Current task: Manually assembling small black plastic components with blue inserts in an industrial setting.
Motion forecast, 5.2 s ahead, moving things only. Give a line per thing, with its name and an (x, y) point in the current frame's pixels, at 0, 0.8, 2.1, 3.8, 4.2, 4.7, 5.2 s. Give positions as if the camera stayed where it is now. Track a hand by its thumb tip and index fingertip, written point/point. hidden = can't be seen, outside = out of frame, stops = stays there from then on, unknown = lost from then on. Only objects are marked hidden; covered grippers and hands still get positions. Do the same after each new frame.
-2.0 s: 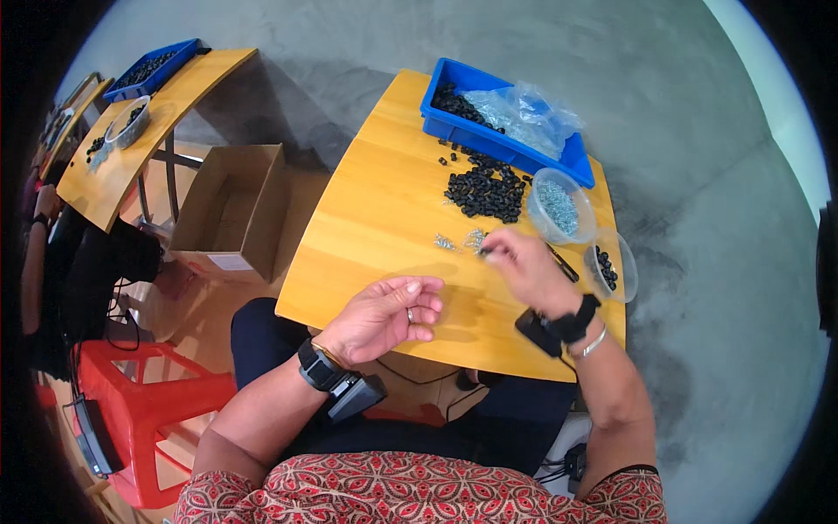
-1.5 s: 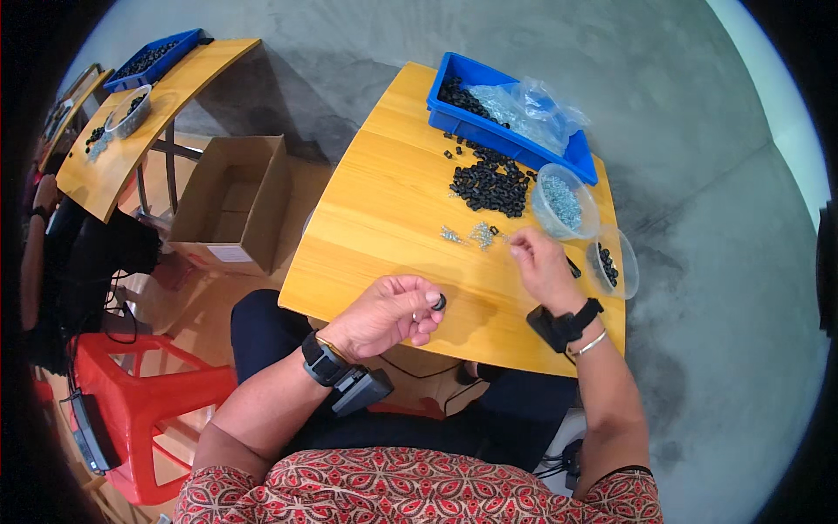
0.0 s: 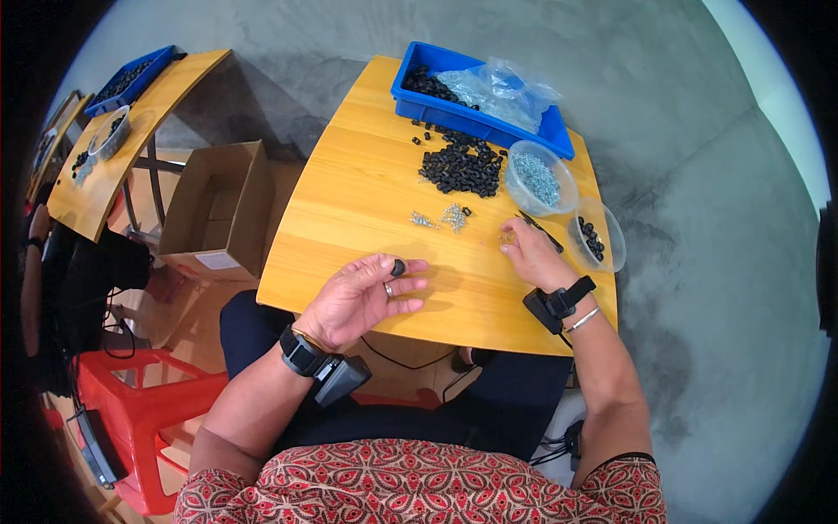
round black plastic cap: (397, 269) (398, 268) (415, 287) (408, 270) (411, 274) (410, 273) (407, 266)
small black plastic insert: (466, 211) (466, 211) (466, 211) (430, 276) (423, 276) (418, 274) (416, 270)
small silver screw: hidden (482, 265) (429, 284) hidden hidden hidden hidden
left hand: (388, 259)/(402, 268) (388, 261)/(402, 270) (420, 299)/(423, 281) (398, 272)/(414, 263) (405, 278)/(415, 265) (400, 272)/(414, 265) (395, 267)/(413, 260)
right hand: (506, 248)/(508, 232) (481, 260)/(479, 257) (438, 286)/(439, 279) (438, 281)/(436, 269) (433, 282)/(431, 271) (426, 277)/(426, 269) (424, 271)/(422, 268)

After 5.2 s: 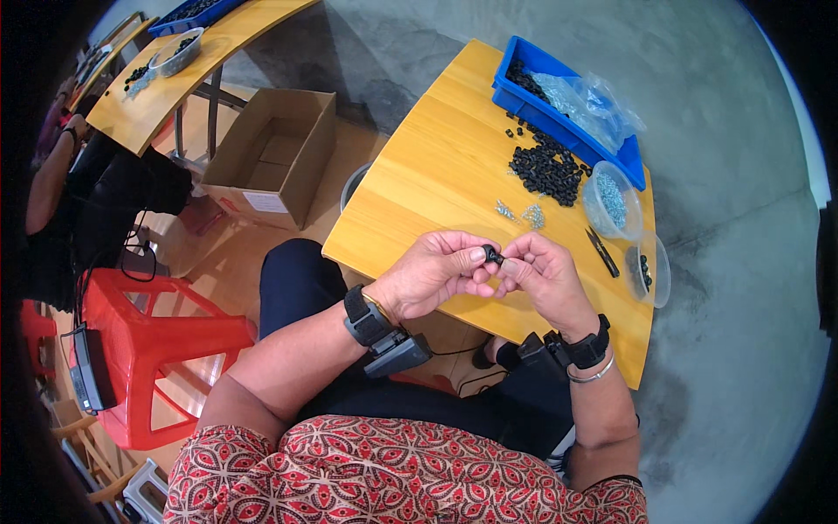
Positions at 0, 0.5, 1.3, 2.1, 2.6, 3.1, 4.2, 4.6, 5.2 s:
round black plastic cap: (490, 253) (491, 258) (492, 258) (493, 268) (494, 265) (490, 265) (517, 320) (530, 296) (528, 287)
small black plastic insert: (499, 259) (501, 263) (499, 264) hidden hidden hidden hidden hidden (538, 285)
left hand: (479, 251)/(496, 249) (484, 255)/(498, 252) (482, 252)/(496, 256) (486, 259)/(495, 268) (484, 253)/(493, 270) (487, 262)/(496, 273) (548, 369)/(557, 292) (547, 318)/(548, 281) (519, 284)/(530, 286)
right hand: (505, 262)/(503, 259) (506, 267)/(507, 265) (499, 271)/(509, 273) (498, 275)/(493, 258) (495, 276)/(494, 250) (489, 280)/(490, 248) (496, 337)/(506, 307) (525, 311)/(512, 288) (570, 283)/(546, 270)

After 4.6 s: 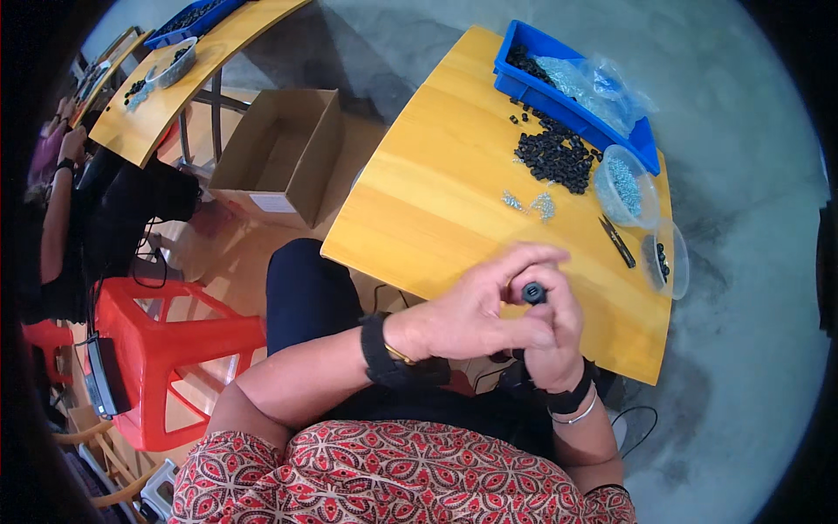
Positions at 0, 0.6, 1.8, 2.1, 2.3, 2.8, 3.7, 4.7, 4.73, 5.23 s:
round black plastic cap: (534, 293) (532, 283) (634, 260) (658, 237) hidden hidden hidden hidden hidden hidden
left hand: (552, 317)/(554, 276) (522, 281)/(535, 281) (496, 270)/(507, 277) (469, 226)/(491, 227) (456, 214)/(482, 214) (460, 218)/(485, 213) (416, 202)/(454, 205) (423, 212)/(456, 218) stops
right hand: (528, 309)/(516, 284) (578, 278)/(552, 263) (626, 270)/(629, 259) (656, 245)/(659, 235) (599, 216)/(599, 201) (564, 195)/(561, 172) (512, 81)/(517, 66) (530, 89)/(538, 99) (530, 90)/(539, 99) (537, 89)/(545, 92)

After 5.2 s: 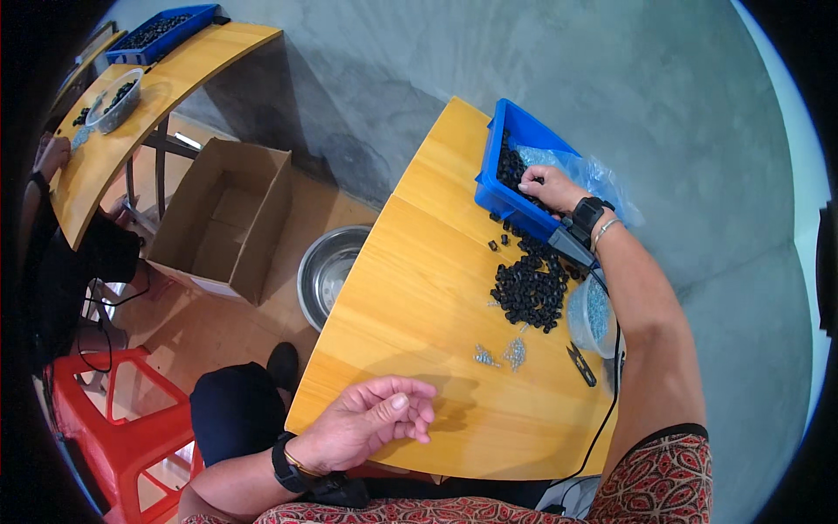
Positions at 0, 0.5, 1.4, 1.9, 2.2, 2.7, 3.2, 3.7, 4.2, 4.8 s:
handful of round black caps: (537, 185) (573, 186) (452, 367) (440, 362) (458, 335) (448, 332) (460, 306) stops
left hand: (400, 397)/(432, 393) (405, 395)/(435, 386) (444, 397)/(433, 336) (441, 396)/(432, 339) (442, 406)/(436, 343) (429, 397)/(395, 301) (394, 343)/(355, 277) (381, 386)/(365, 336) (383, 381)/(366, 332) (377, 408)/(352, 340)
right hand: (519, 188)/(526, 191) (550, 162)/(553, 166) (450, 363)/(451, 356) (432, 367)/(439, 362) (449, 351)/(452, 326) (428, 366)/(430, 324) (452, 349)/(449, 309) (436, 425)/(432, 391) (429, 426)/(424, 393) (417, 405)/(407, 360)

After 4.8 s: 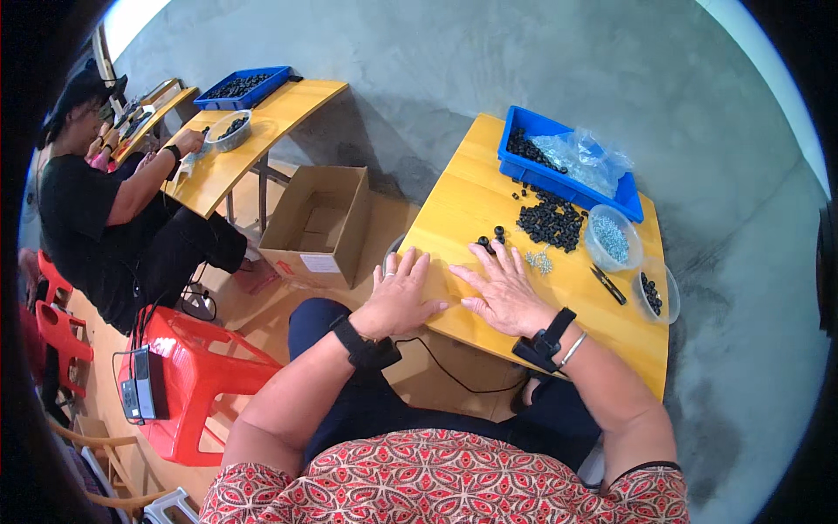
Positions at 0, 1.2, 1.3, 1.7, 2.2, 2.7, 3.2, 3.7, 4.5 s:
handful of round black caps: hidden hidden hidden (553, 168) (556, 166) (485, 270) (490, 263) (498, 249) (501, 245)
left hand: (442, 306)/(425, 256) (463, 248)/(474, 249) (462, 249)/(474, 250) (460, 246)/(474, 248) (474, 253)/(477, 247) (489, 302)/(476, 249) (488, 291)/(477, 246) (498, 265)/(476, 223) (487, 284)/(467, 233)
right hand: (471, 299)/(462, 266) (540, 162)/(546, 167) (538, 161)/(545, 168) (542, 161)/(555, 173) (541, 145)/(549, 162) (473, 260)/(481, 264) (478, 261)/(483, 252) (502, 290)/(505, 267) (532, 250)/(527, 230)

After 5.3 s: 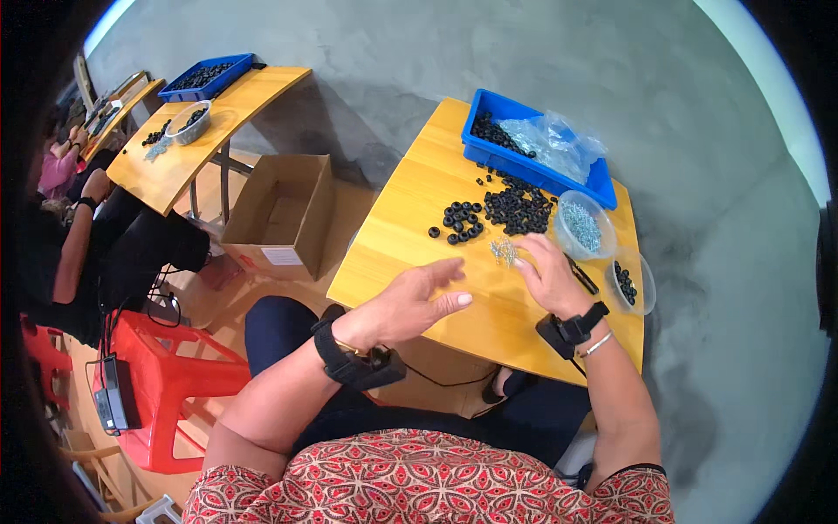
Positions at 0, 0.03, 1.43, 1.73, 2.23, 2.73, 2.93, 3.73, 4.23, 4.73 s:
round black plastic cap: hidden hidden hidden hidden hidden hidden (454, 238) (474, 264) (454, 308) (470, 334)
small black plastic insert: hidden hidden hidden hidden (512, 218) (527, 237) (524, 254) (526, 255) (520, 245) (520, 245)
left hand: (464, 296)/(444, 246) (467, 299)/(456, 260) (481, 301)/(491, 302) (481, 301)/(491, 304) (480, 299)/(491, 303) (474, 293)/(483, 297) (457, 268)/(454, 266) (470, 265)/(470, 267) (439, 300)/(472, 300) (459, 323)/(486, 324)
right hand: (521, 255)/(519, 237) (522, 262)/(521, 246) (525, 233)/(525, 226) (514, 236)/(516, 230) (519, 218)/(518, 218) (528, 241)/(526, 245) (528, 256)/(526, 256) (526, 255)/(524, 253) (536, 266)/(535, 271) (526, 327)/(515, 320)

